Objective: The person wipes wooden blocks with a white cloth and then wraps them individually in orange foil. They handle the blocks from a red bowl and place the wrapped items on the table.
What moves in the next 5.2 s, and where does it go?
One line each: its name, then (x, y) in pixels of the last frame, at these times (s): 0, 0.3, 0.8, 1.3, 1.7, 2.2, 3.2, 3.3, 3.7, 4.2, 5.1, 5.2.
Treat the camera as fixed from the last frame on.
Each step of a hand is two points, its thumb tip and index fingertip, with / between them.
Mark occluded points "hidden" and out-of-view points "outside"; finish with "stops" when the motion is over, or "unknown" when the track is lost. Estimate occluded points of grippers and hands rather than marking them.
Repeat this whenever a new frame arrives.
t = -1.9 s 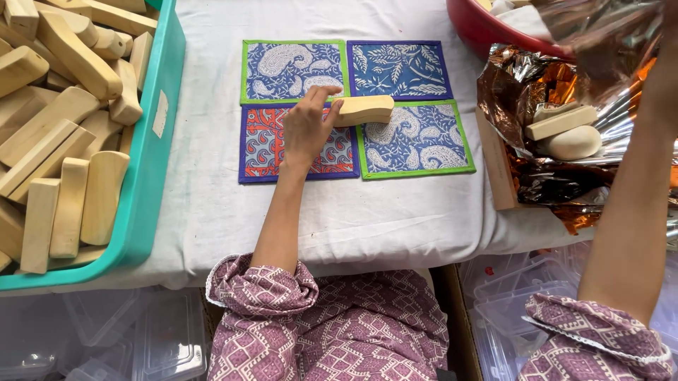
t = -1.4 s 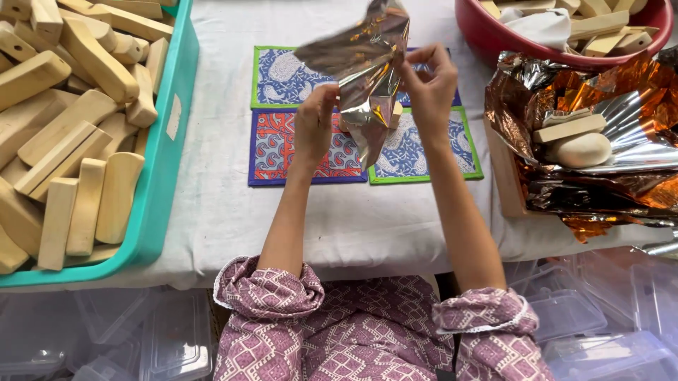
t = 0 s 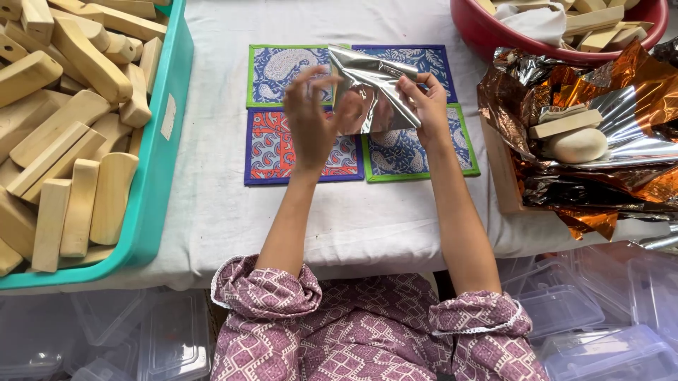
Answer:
orange and silver foil sheet: (373, 90) (371, 89) (334, 55) (301, 48) (306, 63) (301, 64) (349, 90) (353, 107) (366, 91) stops
curved wooden block set: (381, 111) (376, 112) (367, 113) (361, 114) (363, 114) (364, 113) (371, 103) (371, 105) (369, 117) (366, 132) (368, 123) (369, 123)
left hand: (356, 96)/(334, 78) (368, 114)/(369, 105) (321, 83)/(317, 78) (334, 86)/(332, 80) (334, 88)/(330, 84) (333, 89)/(329, 84) (343, 141)/(335, 112) (341, 144)/(331, 109) (356, 139)/(345, 79) (358, 154)/(349, 122) (364, 166)/(360, 151) (363, 166)/(363, 150)
right hand: (401, 78)/(407, 78) (398, 79)/(401, 81) (368, 108)/(377, 84) (362, 124)/(364, 99) (367, 127)/(365, 102) (368, 127)/(363, 98) (374, 113)/(377, 89) (375, 116)/(376, 93) (374, 124)/(374, 99) (368, 147)/(366, 121) (368, 145)/(368, 114) (370, 143)/(367, 111)

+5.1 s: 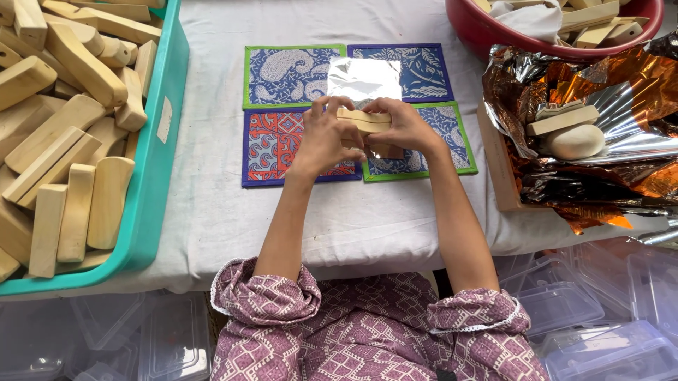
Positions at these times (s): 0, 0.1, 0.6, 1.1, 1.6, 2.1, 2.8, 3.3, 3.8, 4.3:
orange and silver foil sheet: (364, 90) (364, 88) (362, 88) (361, 85) (361, 86) (357, 89) (354, 102) stops
left hand: (362, 165)/(357, 150) (361, 165)/(361, 149) (363, 148)/(358, 140) (361, 142)/(356, 137) (353, 139)/(357, 110) (353, 128)/(353, 109) (351, 119)/(343, 121) (359, 123)/(353, 121) (360, 126)/(354, 121) (362, 133)/(353, 120)
right hand: (365, 144)/(365, 113) (367, 142)/(364, 110) (366, 142)/(362, 109) (369, 154)/(360, 100) (371, 143)/(363, 109) (373, 132)/(364, 111) (372, 116)/(370, 116) (372, 115)/(369, 121) (377, 109)/(380, 111) (375, 105)/(380, 100)

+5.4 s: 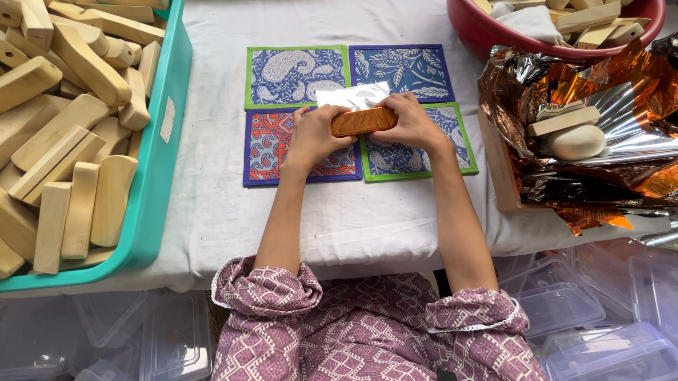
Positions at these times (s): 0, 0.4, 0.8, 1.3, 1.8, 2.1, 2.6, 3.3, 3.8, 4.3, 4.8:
left hand: (353, 142)/(349, 113) (361, 144)/(343, 116) (324, 101)/(303, 79) (334, 105)/(318, 83) (345, 114)/(322, 86) (344, 112)/(320, 93) (343, 113)/(336, 94) (359, 132)/(355, 113) (358, 122)/(355, 112) (359, 134)/(354, 108) (357, 129)/(350, 107)
right hand: (375, 141)/(374, 112) (376, 144)/(375, 113) (375, 144)/(374, 113) (375, 145)/(375, 108) (375, 145)/(376, 110) (367, 125)/(386, 82) (377, 117)/(375, 98) (374, 122)/(375, 104) (374, 122)/(373, 110) (379, 110)/(376, 106) (394, 104)/(407, 71)

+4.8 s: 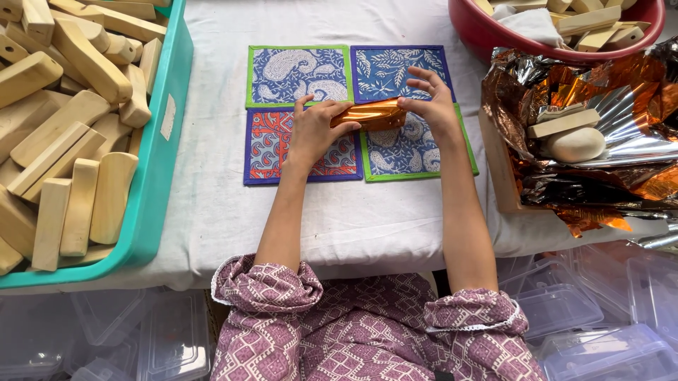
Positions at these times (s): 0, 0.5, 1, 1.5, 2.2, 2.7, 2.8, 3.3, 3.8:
orange and silver foil sheet: (369, 115) (369, 117) (368, 120) (368, 125) (372, 126) (373, 126) (374, 126) (369, 129) (377, 109)
left hand: (359, 128)/(352, 105) (359, 130)/(352, 108) (361, 128)/(353, 109) (359, 119)/(354, 114) (362, 143)/(369, 101) (364, 147)/(366, 94) (370, 146)/(368, 100) (363, 121)/(362, 117) (368, 101)/(366, 94)
right hand: (396, 103)/(410, 69) (391, 86)/(407, 63) (374, 123)/(372, 106) (374, 116)/(374, 108) (374, 116)/(374, 110) (374, 118)/(375, 112) (375, 117)/(374, 111) (373, 118)/(372, 111) (380, 102)/(378, 92)

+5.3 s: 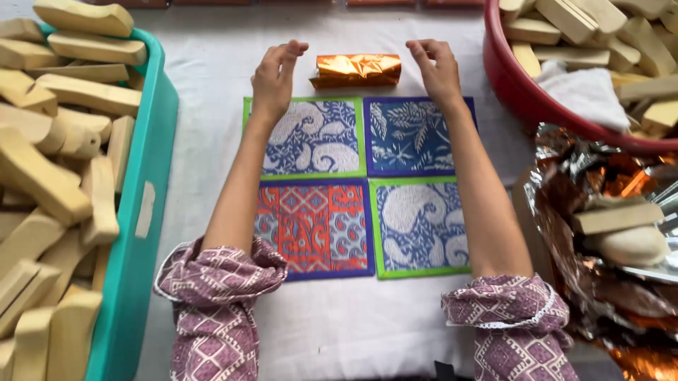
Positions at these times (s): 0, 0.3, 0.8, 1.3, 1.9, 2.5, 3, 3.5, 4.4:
white cloth: (581, 95) (581, 95) (581, 95) (581, 95) (497, 40) (364, 147) stops
left hand: (294, 44)/(304, 50) (316, 57)/(325, 55) (341, 128)/(337, 119) (350, 128)/(348, 124) (348, 128)/(347, 120) (357, 139)/(347, 108) (358, 145)/(353, 124) (358, 144)/(343, 114) (357, 144)/(345, 121)
right hand: (411, 45)/(407, 46) (390, 44)/(387, 42) (350, 123)/(350, 117) outside (507, 54)/(505, 47) (486, 18)/(495, 3) (509, 50)/(525, 24) (508, 40)/(526, 36) (494, 44)/(499, 45)

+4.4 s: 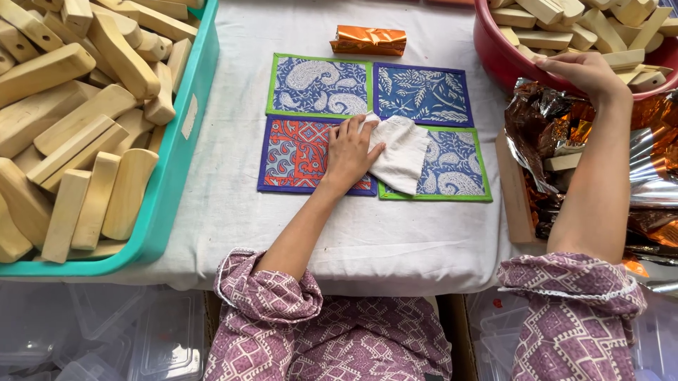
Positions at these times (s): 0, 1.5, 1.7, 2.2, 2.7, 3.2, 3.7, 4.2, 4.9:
white cloth: (399, 151) (398, 154) (364, 112) (350, 104) (350, 101) (347, 101) (346, 102) (345, 101) (343, 97)
grooved wooden block: hidden (545, 16) (411, 106) (377, 162) stops
left hand: (384, 146)/(374, 122) (374, 144)/(366, 106) (340, 100)/(327, 75) (336, 96)/(330, 79) (340, 103)/(337, 87) stops
right hand: (539, 63)/(542, 64) (527, 30)/(539, 20) (419, 120)/(409, 104) (546, 53)/(579, 42) (548, 74)/(551, 66) (542, 75)/(539, 62) (554, 81)/(555, 77) (548, 71)/(575, 75) (570, 75)/(602, 40)

